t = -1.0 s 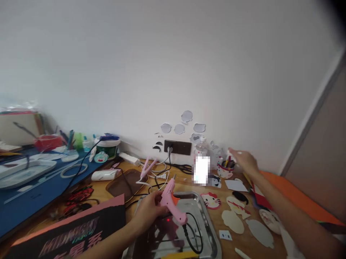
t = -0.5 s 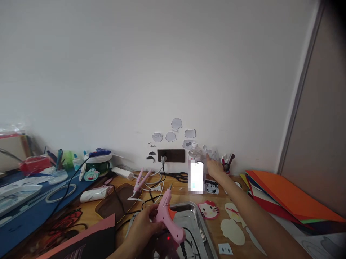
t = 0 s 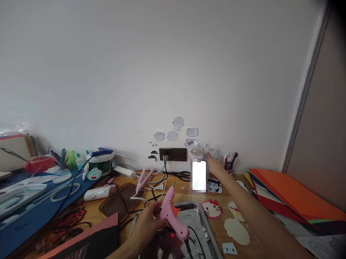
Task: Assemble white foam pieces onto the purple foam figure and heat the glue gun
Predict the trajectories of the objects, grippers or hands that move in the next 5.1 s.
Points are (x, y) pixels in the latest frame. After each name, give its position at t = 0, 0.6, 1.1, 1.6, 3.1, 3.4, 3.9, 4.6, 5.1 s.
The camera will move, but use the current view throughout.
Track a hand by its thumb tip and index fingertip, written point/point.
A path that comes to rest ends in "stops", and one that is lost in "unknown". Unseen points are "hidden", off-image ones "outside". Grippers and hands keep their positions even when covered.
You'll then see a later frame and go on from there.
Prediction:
pink hot glue gun: (171, 212) (171, 211) (172, 213) (167, 215) (159, 219) (159, 219) (158, 218) (156, 203) (156, 190)
small crumpled tissue wad: hidden hidden hidden (204, 171) hidden (178, 173) (174, 184) hidden hidden
left hand: (167, 221)/(168, 205) (167, 221)/(168, 205) (167, 222)/(168, 206) (163, 226)/(163, 207) (154, 228)/(156, 210) (152, 230)/(155, 211) (151, 230)/(154, 211) (154, 215)/(151, 202) (155, 202)/(151, 188)
right hand: (207, 164)/(209, 161) (207, 164)/(209, 160) (207, 163)/(208, 159) (198, 174)/(198, 169) (175, 188)/(176, 183) (175, 177)/(176, 174) (171, 183)/(172, 180) (181, 177)/(181, 176) (205, 193)/(216, 209)

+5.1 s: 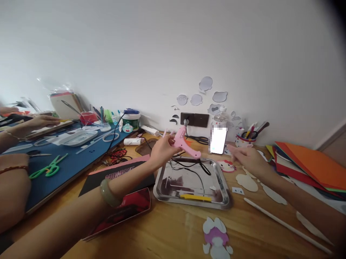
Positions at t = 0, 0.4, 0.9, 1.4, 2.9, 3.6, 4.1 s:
pink hot glue gun: (182, 141) (186, 146) (188, 151) (188, 152) (183, 160) stops
white tissue sheet: hidden hidden outside outside hidden outside (314, 237)
left hand: (182, 149)/(177, 140) (184, 153)/(180, 143) (184, 158)/(182, 148) (184, 158)/(181, 147) (181, 168)/(178, 158) (181, 167)/(177, 157) (180, 163)/(178, 153)

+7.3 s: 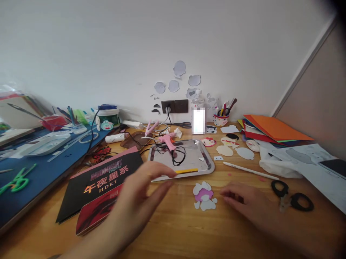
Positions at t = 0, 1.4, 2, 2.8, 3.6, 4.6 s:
purple foam hood with white ears: (203, 191) (204, 191) (204, 191) (204, 190) (203, 189) (195, 180)
right hand: (226, 195)/(221, 197) (209, 193)/(208, 192) (211, 191)/(208, 192) (211, 189)/(210, 193) (211, 187)/(211, 191) (204, 187)/(202, 186)

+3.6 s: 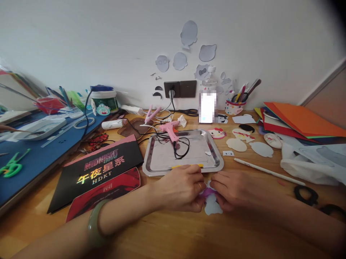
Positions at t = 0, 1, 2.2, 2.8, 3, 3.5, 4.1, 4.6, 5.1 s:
purple foam hood with white ears: (208, 191) (200, 184) (170, 216) stops
small white oval foam piece: (211, 199) (211, 199) (211, 199) (211, 199) (211, 199) (209, 197) (213, 196) (211, 196) (181, 170)
white foam body piece: (213, 208) (213, 208) (200, 211) (210, 209) (210, 209) (213, 209) (216, 209) (214, 216) (214, 216)
left hand: (205, 199)/(199, 192) (194, 193)/(193, 189) (161, 203)/(166, 203) (162, 190)/(167, 192) (171, 192)/(176, 195) (203, 212)/(199, 211) (207, 220)/(201, 223) (207, 214)/(200, 215) (194, 174)/(196, 172)
right hand: (218, 189)/(217, 192) (213, 194)/(208, 190) (195, 201)/(187, 198) (224, 195)/(216, 193) (217, 197)/(207, 195) (211, 199)/(207, 198) (216, 190)/(212, 195) (216, 190)/(213, 195) (202, 175)/(197, 180)

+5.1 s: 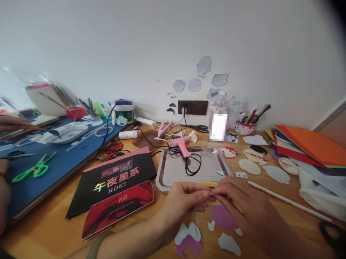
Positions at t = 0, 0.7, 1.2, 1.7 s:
pink hot glue gun: (181, 144) (183, 141) (212, 130) (230, 132)
small crumpled tissue wad: (193, 137) (193, 137) (193, 137) (185, 129)
small white oval foam piece: (195, 188) (157, 150) hidden hidden
left hand: (213, 195)/(213, 193) (162, 150)/(161, 152) (182, 123)/(181, 119) (183, 125)/(183, 126)
right hand: (220, 197)/(214, 202) (187, 148)/(188, 143) (209, 138)/(204, 141) (223, 137)/(216, 143)

